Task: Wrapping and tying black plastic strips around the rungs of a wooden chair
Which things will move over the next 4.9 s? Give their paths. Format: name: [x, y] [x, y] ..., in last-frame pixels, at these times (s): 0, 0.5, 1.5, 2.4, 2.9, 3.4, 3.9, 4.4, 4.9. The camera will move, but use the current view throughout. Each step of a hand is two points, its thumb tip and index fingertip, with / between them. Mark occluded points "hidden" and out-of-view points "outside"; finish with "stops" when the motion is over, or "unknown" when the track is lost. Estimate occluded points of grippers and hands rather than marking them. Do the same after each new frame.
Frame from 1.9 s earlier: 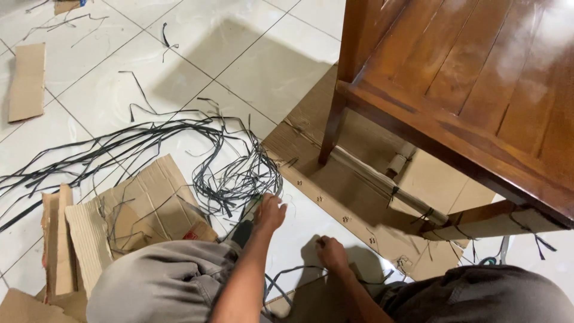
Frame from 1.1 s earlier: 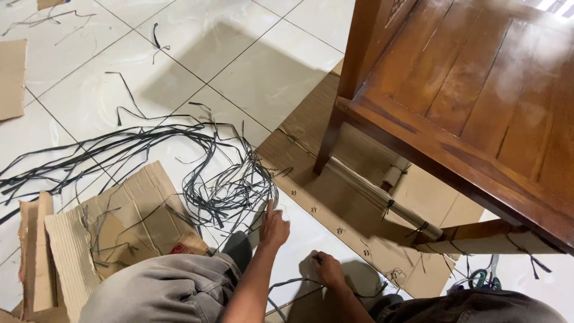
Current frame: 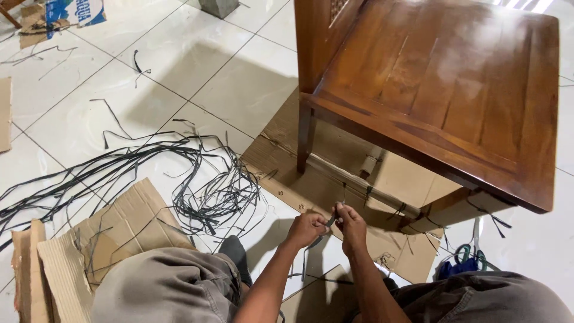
wooden chair: [426, 90] [426, 90] [426, 90] [405, 90] [402, 69] [391, 65] [389, 63] [383, 63] [383, 63]
black plastic strip: [328, 224] [341, 234] [421, 203] [509, 149] [506, 119] [505, 113] [502, 111] [371, 202] [348, 205]
large flat cardboard sheet: [348, 188] [348, 188] [348, 188] [348, 188] [334, 170] [336, 157] [340, 160] stops
left hand: [325, 230]/[326, 226] [334, 249]/[332, 244] [301, 196]/[300, 198] [313, 88]/[316, 79] [314, 84]/[310, 98] [315, 101]/[306, 108] [317, 103]/[307, 103] [305, 137]/[294, 132] [338, 179]/[340, 172]
right hand: [338, 206]/[337, 205] [357, 205]/[355, 208] [423, 200]/[419, 199] [509, 158]/[504, 163] [510, 132]/[505, 143] [515, 125]/[511, 134] [507, 128]/[500, 130] [374, 203]/[369, 209] [352, 208]/[346, 209]

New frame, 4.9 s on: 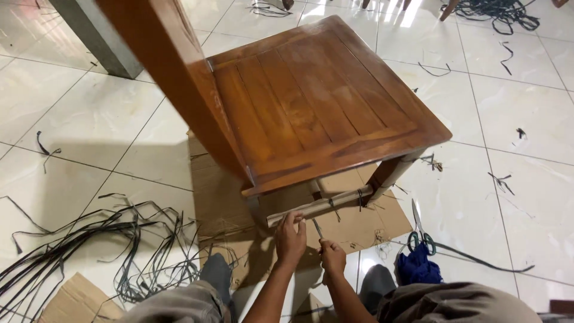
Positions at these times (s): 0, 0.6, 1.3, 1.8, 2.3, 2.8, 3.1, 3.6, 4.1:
black plastic strip: [320, 238] [313, 233] [317, 241] [319, 240] [310, 245] [312, 243] [312, 240] [315, 235] [311, 232]
left hand: [301, 223]/[300, 214] [306, 203]/[298, 212] [303, 197]/[294, 200] [305, 230]/[305, 224] [308, 239]/[308, 235] [306, 236]/[309, 235] [308, 236]/[311, 235] [312, 239]/[313, 240] [306, 229]/[311, 231]
right hand: [324, 240]/[320, 242] [312, 217]/[312, 217] [315, 223]/[312, 223] [320, 238]/[316, 239] [312, 250]/[312, 252] [316, 240]/[311, 245] [315, 238]/[313, 242] [321, 230]/[315, 230] [316, 232]/[313, 235]

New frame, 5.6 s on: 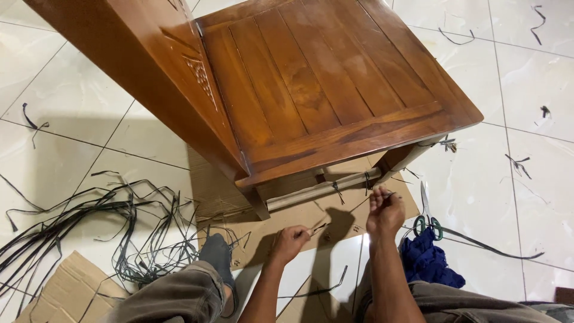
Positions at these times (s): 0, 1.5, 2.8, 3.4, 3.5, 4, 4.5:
black plastic strip: [345, 214] [310, 226] [325, 210] [318, 206] [318, 206] [314, 206] [320, 203]
left hand: [310, 235]/[310, 237] [304, 228]/[302, 228] [309, 191]/[310, 185] [313, 189]/[303, 194] [313, 188]/[303, 193] stops
right hand: [397, 197]/[391, 192] [321, 221]/[315, 230] [325, 204]/[325, 208] [321, 197]/[320, 200] [322, 198]/[320, 200] [318, 200]/[319, 199] [322, 204]/[315, 207]

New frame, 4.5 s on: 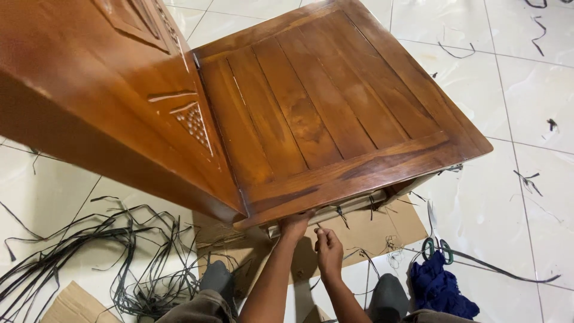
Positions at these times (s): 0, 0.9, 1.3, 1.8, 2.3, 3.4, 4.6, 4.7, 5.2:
left hand: [314, 211]/[301, 211] [314, 216]/[309, 229] [312, 225]/[312, 218] [312, 223]/[307, 230] [315, 219]/[313, 216] [314, 209]/[297, 226] [320, 219]/[319, 220] stops
right hand: [321, 231]/[313, 234] [310, 200]/[313, 200] [309, 205]/[312, 204] [321, 204]/[320, 210] [329, 227]/[325, 220] [322, 231]/[321, 242] [322, 231]/[321, 229] [321, 232]/[326, 225] [320, 229]/[320, 226]

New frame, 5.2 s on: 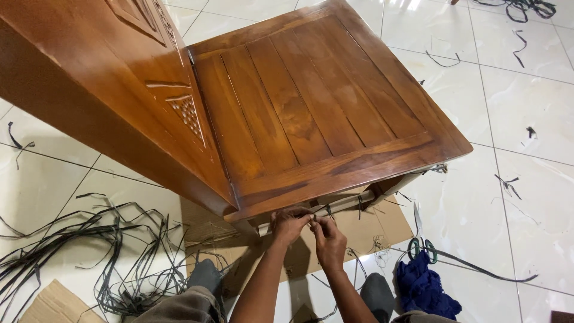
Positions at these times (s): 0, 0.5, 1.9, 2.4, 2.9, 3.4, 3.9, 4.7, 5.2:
left hand: [311, 216]/[311, 217] [311, 219]/[310, 219] [311, 221]/[310, 216] [302, 210]/[297, 216] [296, 205]/[296, 218] [293, 205]/[287, 219] [301, 209]/[301, 214] [306, 220]/[310, 214] [305, 220]/[307, 216]

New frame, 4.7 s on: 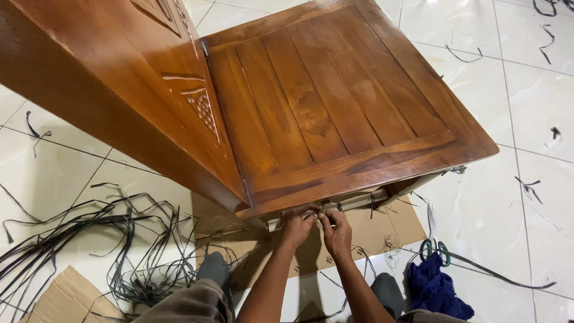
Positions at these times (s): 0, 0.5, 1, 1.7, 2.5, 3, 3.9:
left hand: [315, 217]/[319, 212] [314, 218]/[316, 214] [315, 219]/[313, 215] [315, 215]/[312, 212] [314, 217]/[314, 214] [316, 208]/[308, 217] [319, 211]/[312, 211]
right hand: [322, 214]/[323, 217] [324, 214]/[328, 212] [320, 217]/[321, 217] [323, 217]/[319, 219] [322, 216]/[319, 217] [321, 219]/[321, 223] [322, 232]/[323, 239]

